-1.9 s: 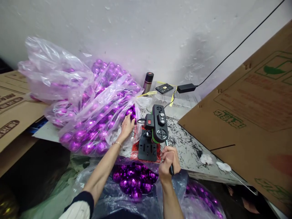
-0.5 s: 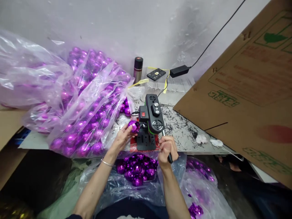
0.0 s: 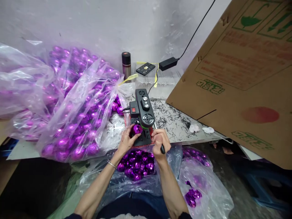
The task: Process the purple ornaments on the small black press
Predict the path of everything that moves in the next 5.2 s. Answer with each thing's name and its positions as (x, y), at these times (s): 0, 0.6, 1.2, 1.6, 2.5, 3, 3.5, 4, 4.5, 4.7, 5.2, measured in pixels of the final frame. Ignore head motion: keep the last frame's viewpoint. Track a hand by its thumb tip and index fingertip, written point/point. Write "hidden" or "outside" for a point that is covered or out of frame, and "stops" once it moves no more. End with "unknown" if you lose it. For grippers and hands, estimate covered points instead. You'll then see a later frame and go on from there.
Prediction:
black-handled press lever: (161, 145) (161, 145) (166, 140) (166, 138) (162, 145) (159, 145) (159, 145) (157, 145) (162, 145) stops
purple faceted ball ornament: (137, 129) (140, 131) (138, 129) (138, 129) (142, 132) (142, 132) (142, 132) (143, 132) (137, 152) hidden hidden
purple faceted ball ornament: hidden hidden hidden hidden (120, 112) (120, 112) (120, 112) (120, 112) (120, 112) (120, 112) (117, 120)
left hand: (138, 134)/(135, 125) (142, 135)/(138, 126) (139, 133)/(136, 123) (139, 133)/(136, 123) (144, 136)/(140, 126) (144, 137)/(141, 126) (144, 137)/(141, 127) (144, 136)/(141, 126) (140, 161)/(138, 148) (119, 119)/(118, 114) (116, 117)/(116, 113)
right hand: (158, 136)/(152, 143) (158, 137)/(152, 143) (162, 127)/(155, 139) (162, 125)/(157, 139) (159, 136)/(152, 143) (159, 139)/(152, 144) (158, 139)/(151, 144) (157, 140)/(151, 145) (160, 135)/(153, 144) (160, 134)/(153, 143) (161, 132)/(154, 142)

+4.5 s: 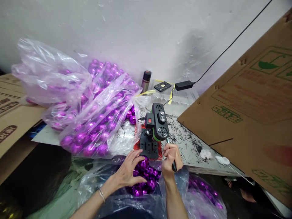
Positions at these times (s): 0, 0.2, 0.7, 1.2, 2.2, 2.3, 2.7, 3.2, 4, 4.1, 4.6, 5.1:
black-handled press lever: (173, 161) (173, 161) (175, 159) (179, 157) (175, 161) (172, 161) (169, 161) (169, 161) (175, 159) stops
purple faceted ball ornament: (133, 120) (133, 120) (129, 126) (147, 143) (150, 143) (150, 144) (150, 144) (151, 143) hidden hidden hidden hidden
purple faceted ball ornament: hidden hidden hidden hidden hidden hidden hidden hidden hidden hidden (131, 113) (130, 134)
left hand: (144, 174)/(144, 160) (131, 126)/(131, 121) (129, 124)/(129, 120) (149, 147)/(145, 136) (153, 149)/(149, 137) (153, 149)/(149, 137) (153, 149)/(149, 137) (152, 148)/(149, 137) (146, 172)/(143, 150) (137, 142)/(138, 133) (134, 117)/(131, 111) (129, 130)/(131, 129)
right hand: (172, 150)/(163, 158) (172, 149)/(163, 157) (174, 147)/(165, 156) (178, 143)/(168, 154) (173, 148)/(164, 156) (171, 151)/(162, 157) (170, 154)/(160, 158) (169, 155)/(160, 157) (174, 146)/(164, 153) (174, 147)/(164, 154) (172, 148)/(164, 156) (173, 147)/(164, 156)

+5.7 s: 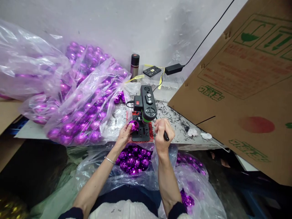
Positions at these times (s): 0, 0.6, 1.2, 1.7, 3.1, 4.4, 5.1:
black-handled press lever: (165, 133) (165, 134) (159, 139) (158, 140) (157, 139) (160, 138) (160, 138)
purple faceted ball ornament: (134, 126) (140, 127) (142, 129) (142, 129) (143, 129) hidden hidden
left hand: (133, 122)/(134, 123) (143, 131)/(138, 122) (145, 133)/(140, 123) (145, 133)/(141, 124) (145, 133)/(141, 124) (118, 102)/(117, 96) (115, 107)/(121, 110)
right hand: (162, 121)/(156, 133) (161, 122)/(156, 133) (158, 130)/(151, 136) (157, 134)/(150, 138) (157, 134)/(150, 139) (160, 128)/(153, 137) (159, 128)/(152, 137)

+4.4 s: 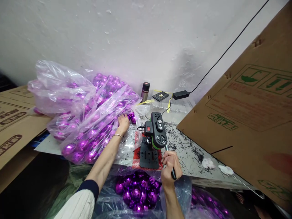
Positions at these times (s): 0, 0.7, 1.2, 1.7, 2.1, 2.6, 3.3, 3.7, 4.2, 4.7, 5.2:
black-handled press lever: (172, 168) (172, 169) (172, 168) (177, 164) (176, 166) (169, 170) (169, 171) (168, 170) (166, 170) (173, 169) (172, 169)
purple faceted ball ornament: hidden (130, 134) (137, 150) (148, 149) (149, 152) (149, 152) (151, 153) (151, 153) (151, 152) (147, 189) hidden
left hand: (128, 121)/(127, 116) (126, 128)/(131, 131) (140, 148)/(138, 146) (151, 154)/(147, 144) (151, 157)/(149, 146) (150, 157)/(150, 146) (152, 157)/(150, 147) (152, 157)/(150, 146) (151, 156)/(150, 146) (149, 204)/(149, 180) (132, 123)/(133, 120)
right hand: (171, 156)/(163, 166) (170, 156)/(163, 166) (172, 155)/(164, 164) (176, 150)/(168, 162) (174, 152)/(166, 163) (167, 160)/(160, 166) (169, 163)/(160, 168) (168, 163)/(160, 168) (165, 164)/(159, 168) (172, 157)/(164, 166) (170, 157)/(163, 167)

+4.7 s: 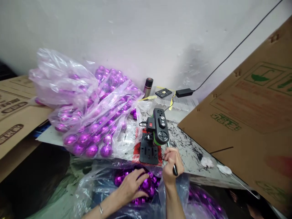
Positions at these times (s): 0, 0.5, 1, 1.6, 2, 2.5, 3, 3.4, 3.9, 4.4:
purple faceted ball ornament: hidden (133, 114) (133, 113) (141, 145) (146, 145) (150, 149) (151, 149) (151, 150) (151, 149) hidden
left hand: (147, 197)/(147, 174) (133, 119)/(134, 115) (136, 112)/(133, 110) (141, 142)/(140, 138) (149, 150)/(145, 141) (152, 154)/(148, 143) (152, 154)/(149, 143) (153, 154)/(149, 143) (153, 155)/(150, 143) (143, 182)/(145, 168)
right hand: (173, 153)/(165, 162) (171, 153)/(163, 162) (170, 154)/(162, 162) (175, 147)/(167, 158) (175, 148)/(166, 158) (174, 150)/(166, 159) (169, 158)/(160, 163) (169, 159)/(160, 163) (169, 158)/(160, 163) (173, 153)/(164, 161)

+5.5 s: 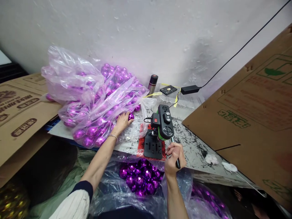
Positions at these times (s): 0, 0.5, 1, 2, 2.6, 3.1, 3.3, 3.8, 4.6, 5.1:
black-handled press lever: (177, 159) (176, 158) (182, 154) (180, 158) (173, 160) (174, 160) (172, 159) (181, 156) (177, 159) (177, 159)
purple faceted ball ornament: (130, 117) (134, 116) (142, 141) (154, 144) (155, 145) (155, 144) (155, 143) (147, 155) hidden hidden
purple faceted ball ornament: hidden hidden hidden hidden hidden hidden hidden hidden (131, 107) (133, 114)
left hand: (131, 120)/(130, 114) (136, 121)/(134, 113) (142, 137)/(142, 140) (156, 148)/(153, 138) (157, 150)/(153, 138) (158, 149)/(154, 138) (158, 149)/(154, 138) (151, 163)/(147, 148) (132, 109)/(132, 106) (138, 118)/(135, 110)
right hand: (177, 148)/(167, 155) (177, 147)/(167, 154) (180, 141)/(172, 153) (177, 146)/(169, 153) (173, 153)/(164, 156) (173, 153)/(165, 156) (172, 153)/(164, 157) (180, 144)/(171, 153) (175, 148)/(167, 155) (176, 148)/(167, 155)

